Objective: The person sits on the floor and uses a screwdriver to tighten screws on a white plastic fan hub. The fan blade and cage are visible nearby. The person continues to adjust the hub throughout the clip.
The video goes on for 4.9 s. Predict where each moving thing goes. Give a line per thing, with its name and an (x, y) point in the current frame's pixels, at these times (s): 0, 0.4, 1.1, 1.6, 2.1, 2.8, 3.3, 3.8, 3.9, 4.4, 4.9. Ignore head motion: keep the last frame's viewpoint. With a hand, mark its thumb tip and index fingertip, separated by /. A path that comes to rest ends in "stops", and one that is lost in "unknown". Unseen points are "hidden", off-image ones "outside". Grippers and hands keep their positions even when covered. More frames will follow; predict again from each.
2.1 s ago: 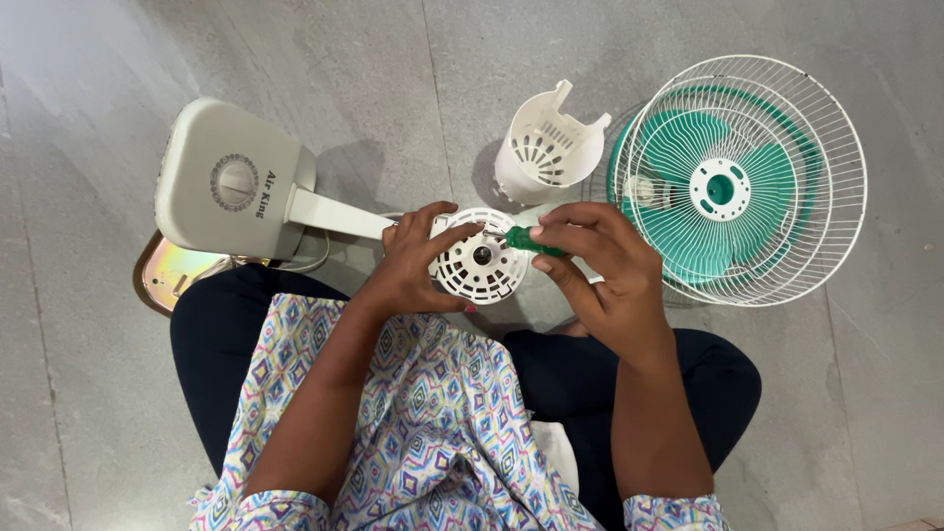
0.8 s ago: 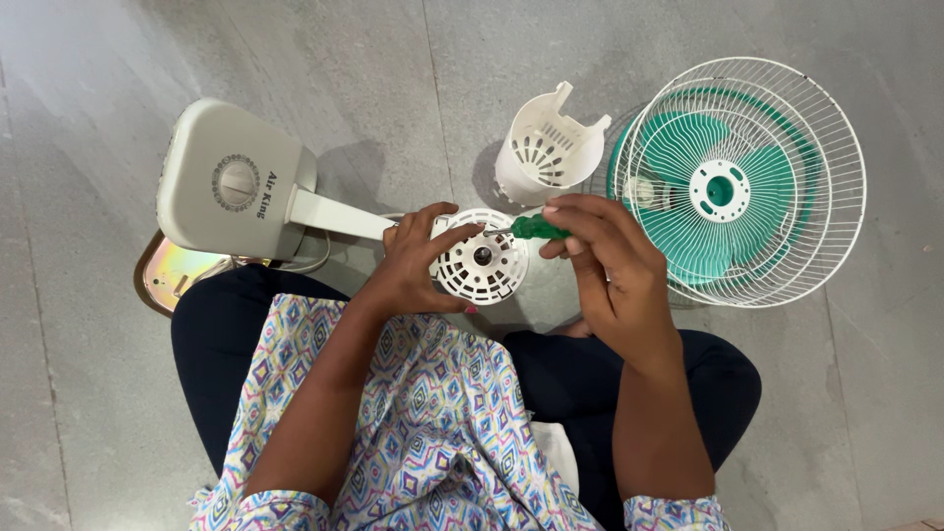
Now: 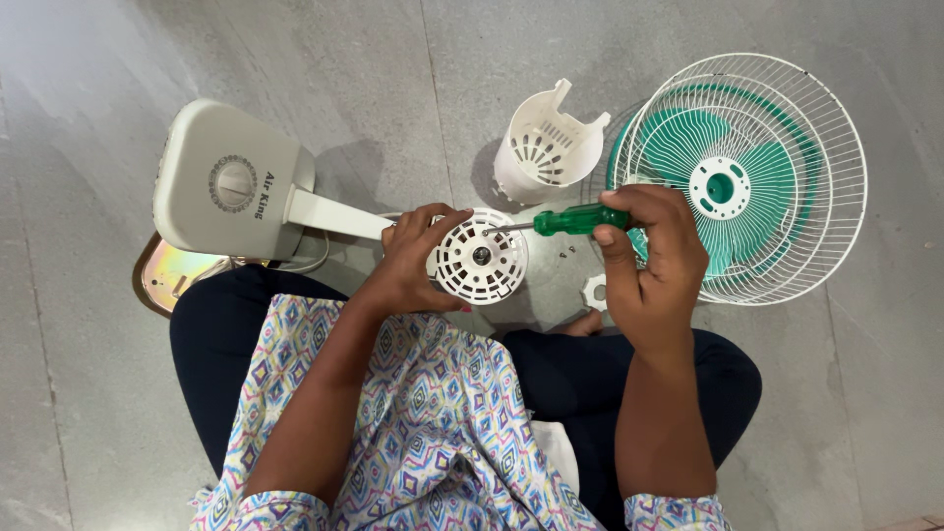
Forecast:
right hand: (593, 222)/(610, 198) (586, 223)/(601, 199) (566, 230)/(578, 205) (568, 231)/(581, 206) (577, 236)/(594, 209) (584, 240)/(603, 216) (586, 238)/(606, 214) (578, 238)/(598, 213) (580, 239)/(598, 215) (575, 239)/(597, 212) (572, 234)/(597, 210)

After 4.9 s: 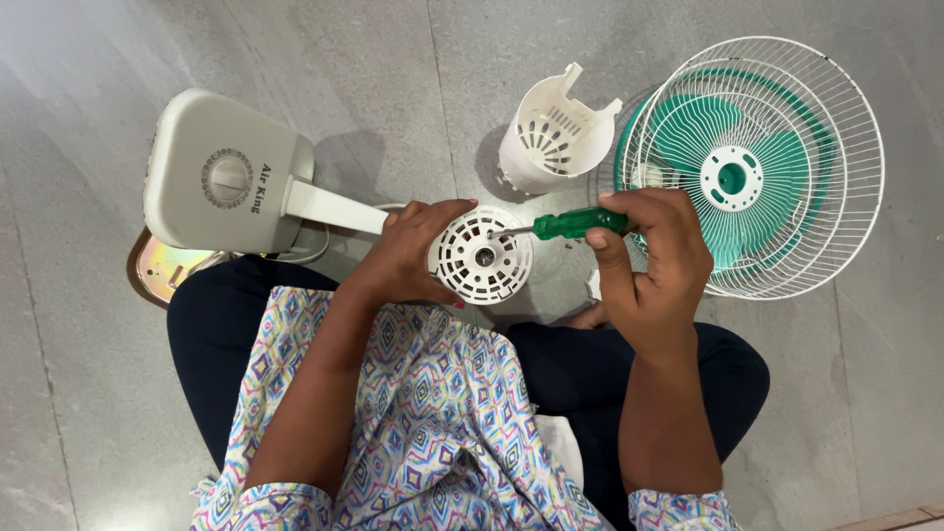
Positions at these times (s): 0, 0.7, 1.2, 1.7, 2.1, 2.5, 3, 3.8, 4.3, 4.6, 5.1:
green-handled screwdriver: (562, 226) (561, 219) (561, 220) (559, 222) (558, 223) (556, 224) (553, 228) (541, 229) (551, 230) stops
right hand: (583, 225)/(609, 200) (579, 220)/(604, 196) (579, 222)/(606, 197) (578, 225)/(601, 200) (577, 225)/(601, 200) (575, 230)/(598, 203) (572, 237)/(592, 210) (559, 240)/(573, 217) (569, 238)/(585, 217) (567, 238)/(579, 217) (555, 248)/(577, 220)

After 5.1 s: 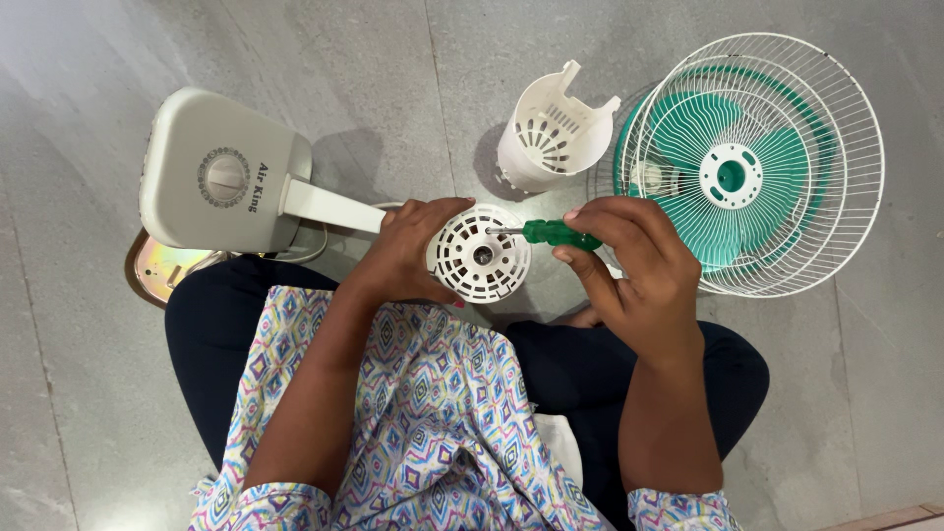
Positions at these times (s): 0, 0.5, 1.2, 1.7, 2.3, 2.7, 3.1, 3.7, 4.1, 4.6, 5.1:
green-handled screwdriver: (547, 233) (537, 238) (530, 241) (535, 246) (532, 235) (537, 242) (533, 234) (536, 254) (532, 248) (527, 249) (521, 253)
right hand: (554, 246)/(576, 217) (533, 256)/(556, 226) (537, 261)/(549, 224) (518, 272)/(549, 237) (556, 248)/(550, 215) (523, 264)/(560, 237) (549, 250)/(552, 234) (523, 277)/(568, 248) (534, 272)/(534, 250) (532, 279)/(535, 239) (503, 281)/(521, 247)

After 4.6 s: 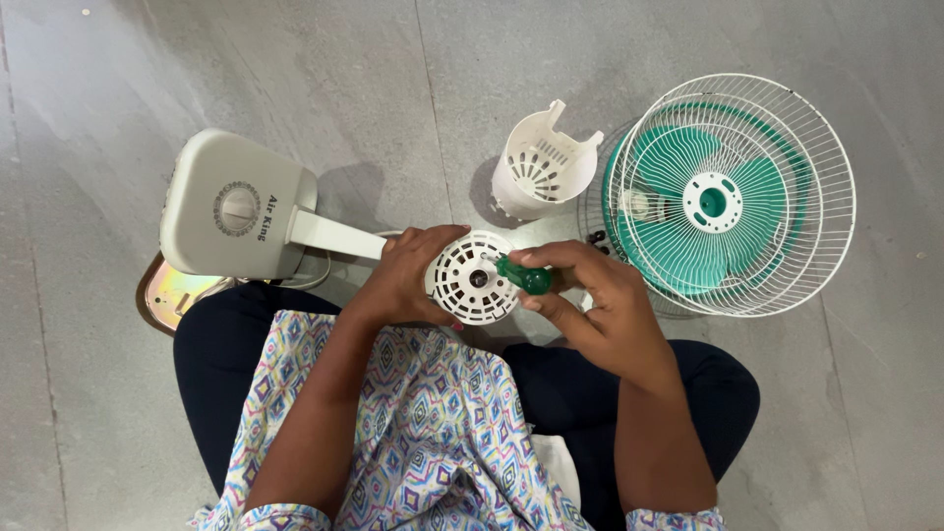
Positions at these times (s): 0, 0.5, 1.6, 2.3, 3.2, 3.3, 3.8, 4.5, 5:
right hand: (525, 300)/(526, 263) (498, 303)/(514, 271) (529, 290)/(530, 252) (535, 286)/(514, 258) (517, 289)/(541, 256) (520, 288)/(529, 260) (540, 300)/(529, 270) (531, 296)/(528, 259) (522, 312)/(520, 272)

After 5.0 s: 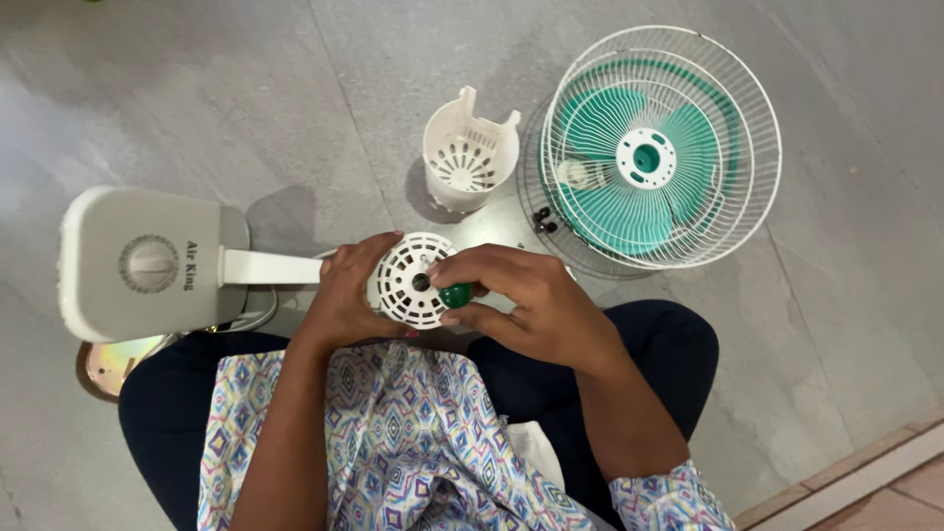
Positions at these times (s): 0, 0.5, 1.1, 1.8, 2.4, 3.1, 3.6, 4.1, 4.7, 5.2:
green-handled screwdriver: (451, 289) (447, 282) (453, 254) (443, 272) (435, 278) (453, 266) (456, 263) (461, 267) (454, 269) (449, 271)
right hand: (448, 322)/(436, 283) (428, 315)/(446, 269) (449, 274)/(433, 234) (438, 298)/(424, 259) (429, 303)/(425, 263) (454, 284)/(433, 247) (438, 294)/(456, 248) (432, 298)/(468, 253) (459, 287)/(441, 260) (443, 295)/(443, 256)

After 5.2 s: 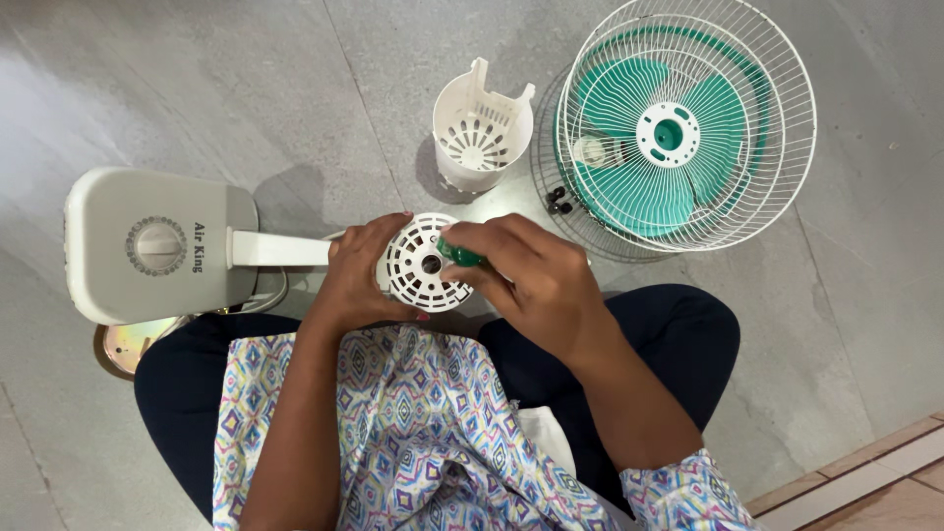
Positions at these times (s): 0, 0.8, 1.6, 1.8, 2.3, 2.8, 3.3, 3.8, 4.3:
green-handled screwdriver: (459, 252) (457, 245) (459, 244) (458, 253) (469, 238) (457, 250) (465, 253) (456, 232) (460, 243)
right hand: (452, 278)/(452, 237) (460, 261)/(457, 227) (482, 261)/(455, 229) (469, 274)/(454, 242) (457, 258)/(480, 222) (462, 275)/(445, 248) (450, 281)/(462, 237) (473, 267)/(450, 243) (453, 262)/(464, 231)

